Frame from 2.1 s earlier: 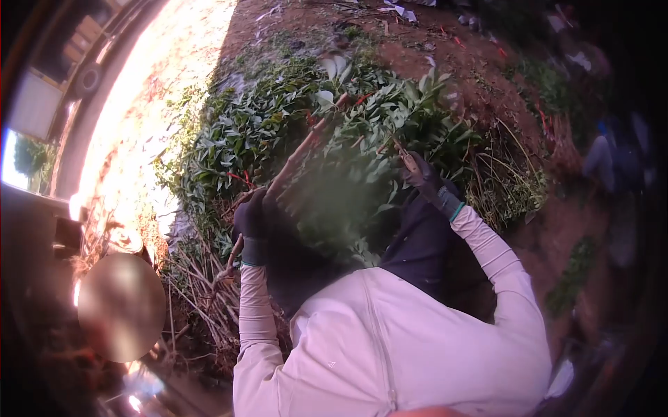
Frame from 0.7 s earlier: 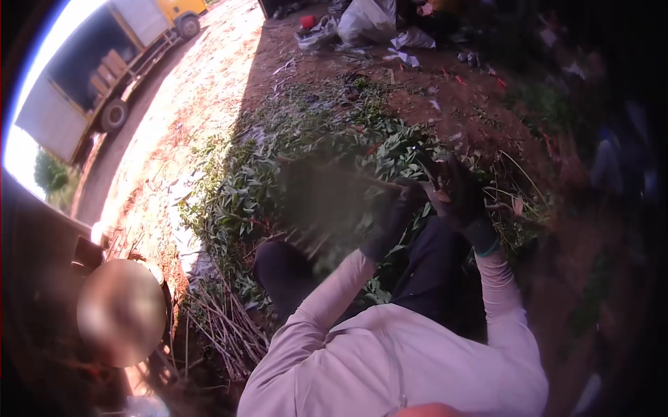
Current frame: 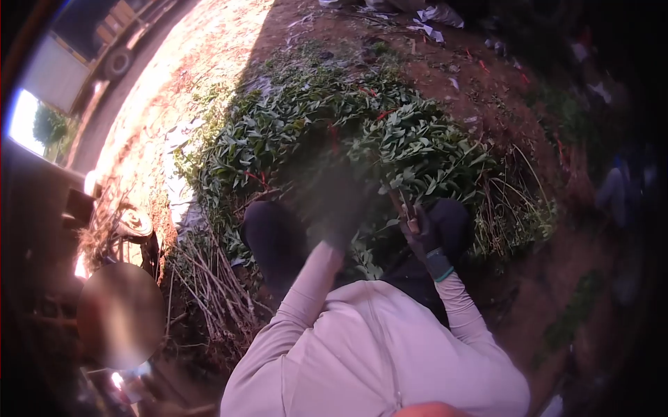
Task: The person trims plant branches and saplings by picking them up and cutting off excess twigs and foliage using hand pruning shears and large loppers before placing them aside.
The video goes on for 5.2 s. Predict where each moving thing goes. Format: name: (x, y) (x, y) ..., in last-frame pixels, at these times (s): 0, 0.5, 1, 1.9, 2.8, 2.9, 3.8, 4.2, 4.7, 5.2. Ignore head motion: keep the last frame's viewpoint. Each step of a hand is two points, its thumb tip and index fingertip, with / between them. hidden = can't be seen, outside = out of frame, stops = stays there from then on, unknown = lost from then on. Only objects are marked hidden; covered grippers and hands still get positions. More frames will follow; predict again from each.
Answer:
hand pruning shears: (409, 216) (415, 232) (409, 236) (410, 241) (369, 110) (338, 104) (341, 258) (358, 254) (347, 230) (359, 221)
sapling with woody stem: (391, 198) (393, 224) (387, 229) (392, 230) (401, 199) (367, 181) hidden hidden hidden hidden
sapling with crooked root: hidden hidden hidden hidden hidden hidden (322, 200) (311, 186) (253, 188) (281, 187)
left hand: (373, 190)/(364, 173) (314, 165)/(316, 163) (360, 166)/(358, 166) (364, 191)/(358, 185) (421, 269)/(422, 231) (401, 229)/(402, 206) (285, 229)/(283, 225) (285, 212)/(285, 208) (250, 262)/(259, 250) (281, 243)/(287, 227)
right hand: (404, 226)/(406, 210) (406, 241)/(408, 234) (402, 252)/(402, 251) (409, 260)/(408, 264) (368, 124)/(363, 131) (343, 117)/(337, 123) (333, 267)/(342, 259) (352, 265)/(357, 252) (346, 248)/(344, 225) (356, 242)/(361, 205)

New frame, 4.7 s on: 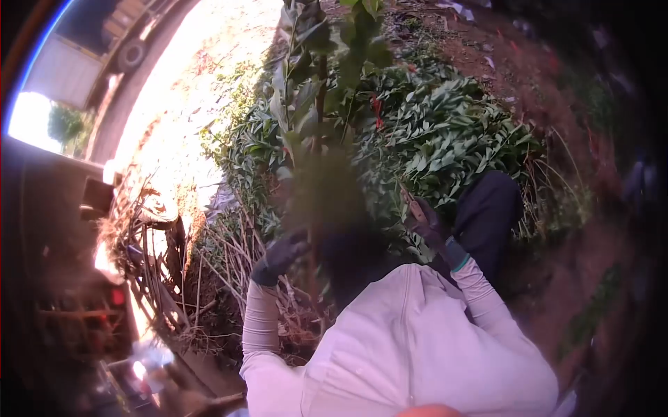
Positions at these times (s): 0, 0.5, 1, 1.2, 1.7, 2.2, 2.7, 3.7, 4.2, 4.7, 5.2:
hand pruning shears: (413, 206) (437, 196) (454, 192) (452, 196) (454, 191) (458, 128) (471, 170) (483, 233) (524, 217) (517, 232) (515, 230)
sapling with crooked root: (317, 156) (357, 154) (393, 146) (399, 148) (405, 149) (421, 146) (278, 178) (445, 180) (502, 187) stops
left hand: (309, 246)/(317, 231) (352, 222)/(355, 202) (376, 218)/(378, 205) (377, 216)/(379, 205) (387, 218)/(387, 206) (401, 216)/(402, 206) (316, 193)/(320, 185) (431, 157)/(448, 160) (606, 285)/(602, 295) unknown
right hand: (413, 227)/(410, 201) (433, 219)/(439, 178) (452, 210)/(455, 183) (448, 212)/(447, 188) (453, 208)/(452, 182) (459, 144)/(456, 108) (453, 183)/(458, 155) (470, 247)/(472, 233) (499, 229)/(502, 221) (503, 237)/(508, 225) (505, 237)/(513, 223)

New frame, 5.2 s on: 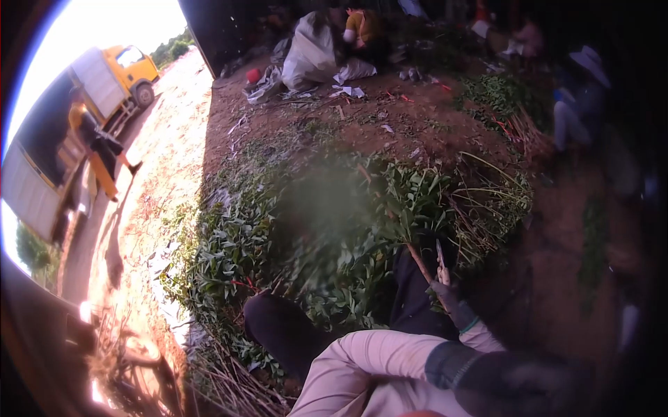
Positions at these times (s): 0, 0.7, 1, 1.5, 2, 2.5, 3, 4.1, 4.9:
hand pruning shears: (441, 270) (440, 271) (438, 272) (439, 271) (441, 272) (440, 271) (424, 292) (443, 305) (420, 300)
sapling with crooked root: (409, 246) (405, 246) (405, 247) (405, 246) (405, 245) (405, 245) (386, 258) (387, 279) (379, 276)
right hand: (433, 281)/(438, 265) (431, 282)/(436, 265) (428, 284)/(432, 266) (429, 284)/(432, 266) (432, 282)/(432, 268) (431, 281)/(435, 262) (420, 292)/(424, 284) (436, 320)/(433, 310) (414, 309)/(417, 297)

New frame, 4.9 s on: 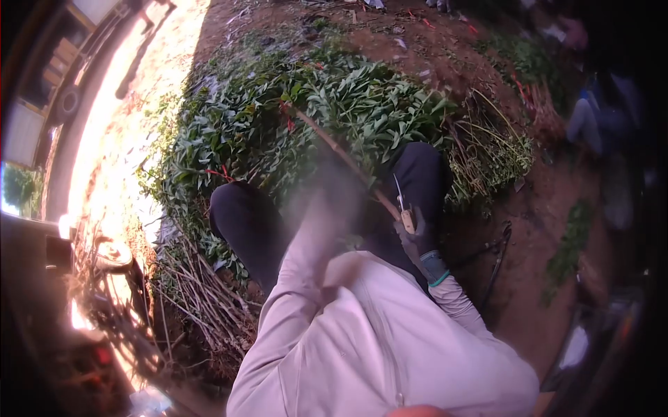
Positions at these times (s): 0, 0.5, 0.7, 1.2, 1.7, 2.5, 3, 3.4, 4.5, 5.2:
hand pruning shears: (406, 217) (422, 205) (414, 210) (416, 236) (415, 236) (428, 165) (361, 89) (354, 173) (348, 164) (371, 157)
sapling with crooked root: (365, 179) (388, 163) (382, 173) (369, 192) (360, 195) (396, 142) (209, 223) (195, 323) (153, 251) (200, 181)
left hand: (312, 144)/(320, 145) (401, 189)/(401, 179) (374, 174)/(372, 176) (299, 115)/(288, 103) (247, 104)/(243, 102) (327, 164)/(331, 154) (184, 201)/(194, 202) (206, 324)/(195, 323) (153, 290)/(146, 283) (169, 240)/(162, 229)
right hand: (398, 225)/(403, 213) (414, 206)/(420, 198) (405, 213)/(413, 203) (407, 239)/(415, 228) (411, 241)/(414, 230) (418, 180)/(418, 173) (352, 111)/(348, 91) (354, 176)/(349, 172) (343, 177)/(342, 170) (373, 172)/(373, 155)

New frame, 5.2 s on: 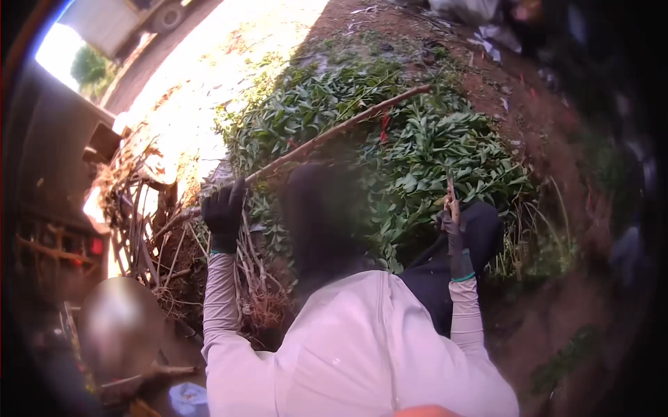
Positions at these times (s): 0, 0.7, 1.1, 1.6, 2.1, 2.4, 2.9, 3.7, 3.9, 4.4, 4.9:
hand pruning shears: (452, 204) (467, 300) hidden hidden hidden hidden hidden hidden hidden hidden hidden
long-handled loppers: (501, 337) (501, 337) (501, 337) (499, 336) (494, 328) (523, 283) (531, 260) (509, 257) (505, 259) (496, 252) (495, 281)
sapling with crooked root: (297, 152) (418, 134) (491, 151) (478, 175) (478, 155) (468, 153) (445, 172) (465, 169) (467, 171) (463, 168) (461, 178)
left hand: (240, 190)/(240, 177) (356, 143)/(363, 134) (449, 154)/(450, 145) (447, 160)/(449, 152) (447, 151)/(441, 145) (437, 151)/(431, 144) (423, 169)/(418, 162) (439, 158)/(429, 150) (442, 161)/(430, 153) (445, 161)/(431, 152) (447, 164)/(440, 154)
right hand: (448, 218)/(454, 203) (460, 298)/(462, 298) (458, 311)/(461, 314) (456, 323)/(457, 327) (449, 379)/(453, 378) (476, 358)/(480, 359) (487, 336)/(488, 337) (442, 357)/(443, 361) (432, 349)/(433, 351) (432, 335)/(433, 336) (442, 368)/(442, 370)

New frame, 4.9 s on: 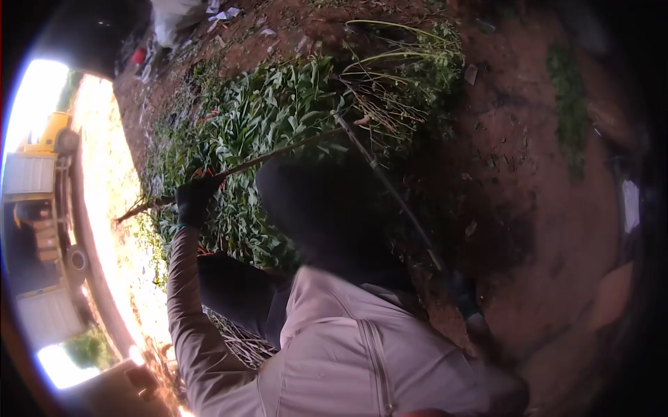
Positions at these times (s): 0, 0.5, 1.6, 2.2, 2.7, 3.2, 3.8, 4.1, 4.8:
hand pruning shears: hidden hidden hidden (406, 187) (396, 186) (393, 214) (367, 156) (362, 151) (378, 157)
long-handled loppers: (378, 172) (425, 205) (476, 208) (472, 197) (472, 197) (472, 197) (472, 197) (472, 197) hidden
sapling with crooked root: (240, 167) (249, 164) (235, 150) (259, 212) (273, 209) (267, 212) (258, 218) (258, 219) (199, 238)
left hand: (215, 182)/(206, 184) (243, 168)/(228, 168) (186, 197)/(178, 201) (211, 266)/(210, 268) (236, 263)/(230, 250) (234, 260)/(229, 249) (231, 260)/(226, 250) (231, 260)/(225, 250) (197, 279)/(190, 271)
right hand: (443, 276)/(449, 274) (546, 288)/(556, 275) (553, 253)/(555, 246) (403, 188)/(410, 184) (396, 195)/(391, 189) (392, 221)/(385, 212) (355, 161)/(355, 149) (348, 158)/(350, 147) (365, 163)/(364, 158)

